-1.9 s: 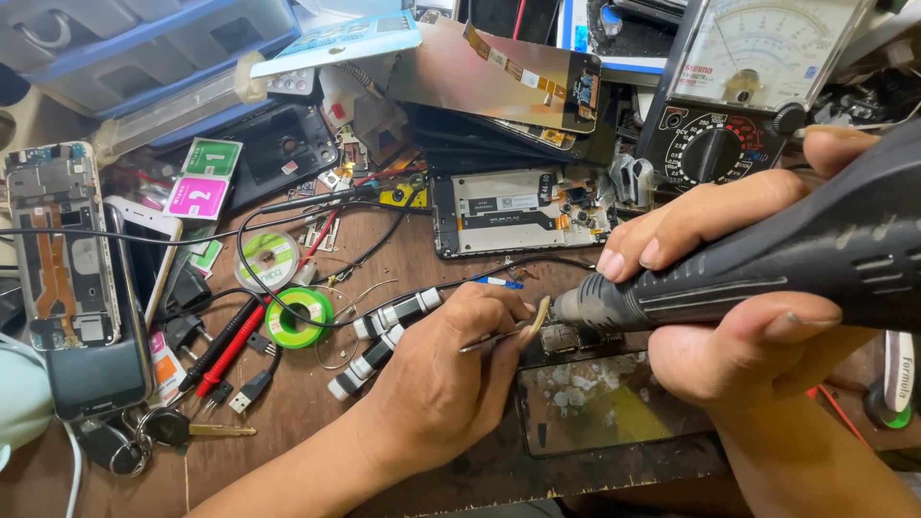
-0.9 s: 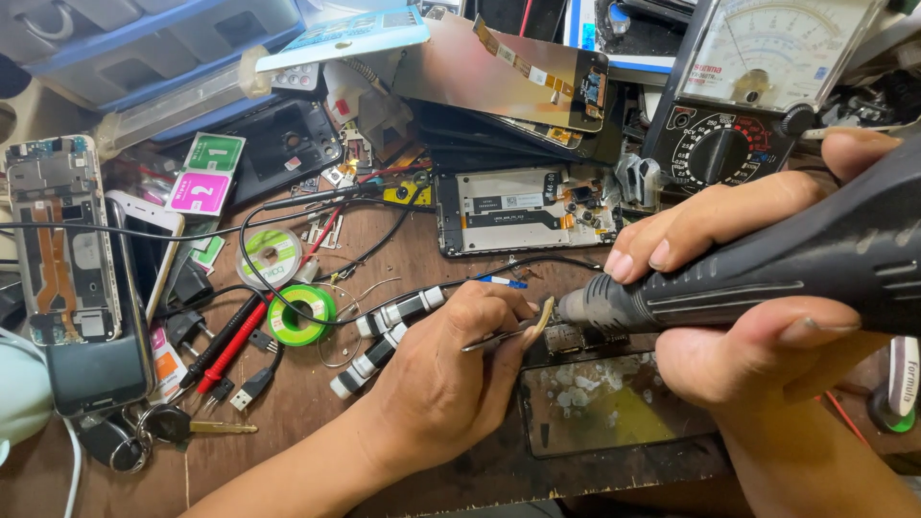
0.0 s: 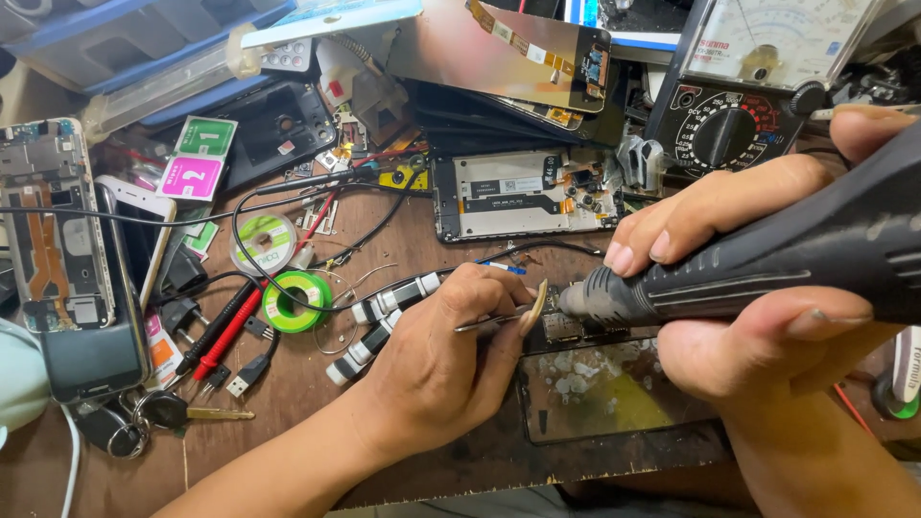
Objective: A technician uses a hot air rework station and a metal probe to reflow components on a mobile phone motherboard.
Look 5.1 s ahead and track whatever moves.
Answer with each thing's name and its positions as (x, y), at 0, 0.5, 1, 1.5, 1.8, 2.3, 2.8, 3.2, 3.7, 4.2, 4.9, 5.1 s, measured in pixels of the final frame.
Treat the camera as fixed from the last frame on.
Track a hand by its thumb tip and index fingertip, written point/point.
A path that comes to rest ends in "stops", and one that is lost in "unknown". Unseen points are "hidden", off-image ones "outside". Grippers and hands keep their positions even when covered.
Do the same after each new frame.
black hot air gun: (770, 253) (748, 250) (725, 250) (697, 236) (671, 231) (662, 250) (656, 249) (658, 258) (656, 258) (661, 261) (674, 261) (683, 258)
thin metal probe: (495, 319) (495, 319) (496, 318) (496, 318) (495, 316) (495, 316) (494, 318) (495, 318) (496, 319) (494, 317) (459, 325) (453, 320)
left hand: (521, 323)/(503, 310) (519, 321)/(501, 308) (518, 321)/(506, 304) (513, 324)/(504, 304) (509, 320)/(502, 300) (511, 318)/(504, 298) (510, 316)/(505, 304) (509, 318)/(504, 302) (513, 315)/(504, 306) (510, 314)/(503, 299) (488, 313)/(478, 308) (486, 311)/(472, 301)
right hand: (842, 311)/(826, 131) (816, 301)/(779, 126) (785, 299)/(795, 120) (720, 269)/(755, 85) (707, 274)/(712, 95) (715, 300)/(726, 100) (696, 289)/(703, 91) (680, 308)/(645, 244) (673, 307)/(635, 246) (687, 322)/(646, 244) (718, 308)/(653, 249) (729, 298)/(662, 245)

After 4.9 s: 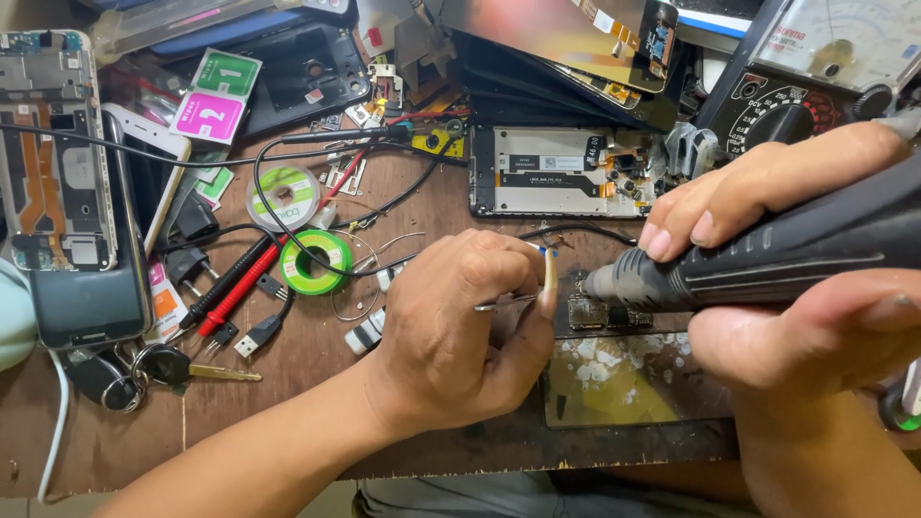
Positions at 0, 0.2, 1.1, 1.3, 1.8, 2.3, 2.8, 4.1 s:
black hot air gun: (789, 249) (794, 247) (862, 221) (867, 232) (902, 220) outside outside outside
thin metal probe: (511, 301) (506, 295) (527, 299) (528, 302) (529, 300) (526, 307) (527, 309) (536, 305)
left hand: (541, 291)/(535, 284) (541, 288)/(530, 276) (560, 300)/(538, 290) (561, 300)/(542, 291) (563, 300)/(546, 287) (564, 305)/(549, 289) stops
right hand: (906, 298)/(733, 238) (905, 289)/(742, 234) outside outside/(881, 108) outside/(851, 123) outside/(878, 121) outside/(863, 137) outside/(901, 120)

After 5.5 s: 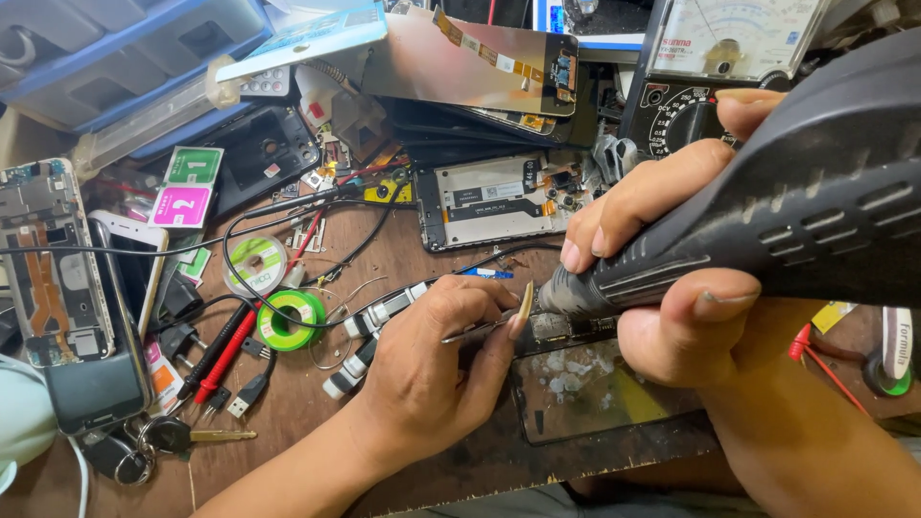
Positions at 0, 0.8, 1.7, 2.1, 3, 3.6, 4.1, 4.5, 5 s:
right hand: (716, 297)/(709, 124) (727, 287)/(729, 128) (713, 294)/(713, 140) (721, 291)/(723, 121) (716, 291)/(712, 150) (720, 298)/(728, 125) (727, 289)/(736, 121) (718, 298)/(715, 134) (717, 302)/(717, 132)

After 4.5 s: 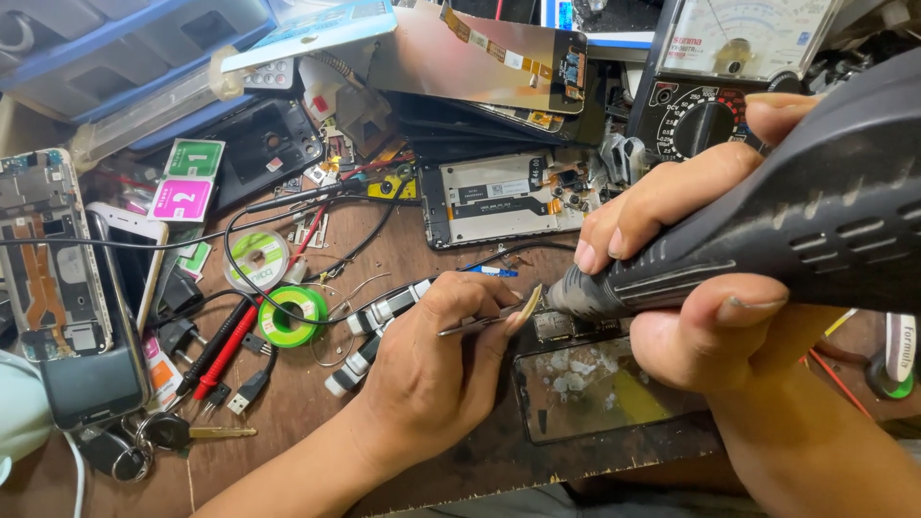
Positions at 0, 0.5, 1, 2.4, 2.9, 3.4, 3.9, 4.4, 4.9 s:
black hot air gun: (751, 227) (750, 231) (735, 234) (716, 252) (715, 255) (710, 245) (713, 238) (715, 242) (729, 239)
thin metal probe: (478, 322) (481, 325) (481, 324) (451, 325) (456, 326) (458, 326) (457, 324) (463, 330) (468, 326)
left hand: (508, 322)/(487, 307) (509, 317)/(490, 313) (507, 315)/(488, 311) (489, 312)/(465, 311) (493, 313)/(469, 307) (493, 313)/(469, 307) (491, 311)/(467, 305) (498, 315)/(474, 309) (498, 318)/(478, 310)
right hand: (745, 300)/(734, 133) (743, 304)/(737, 131) (739, 295)/(729, 122) (739, 324)/(742, 136) (738, 328)/(734, 141) (730, 306)/(733, 131) (724, 296)/(693, 152) (725, 306)/(721, 138) (738, 310)/(727, 137)

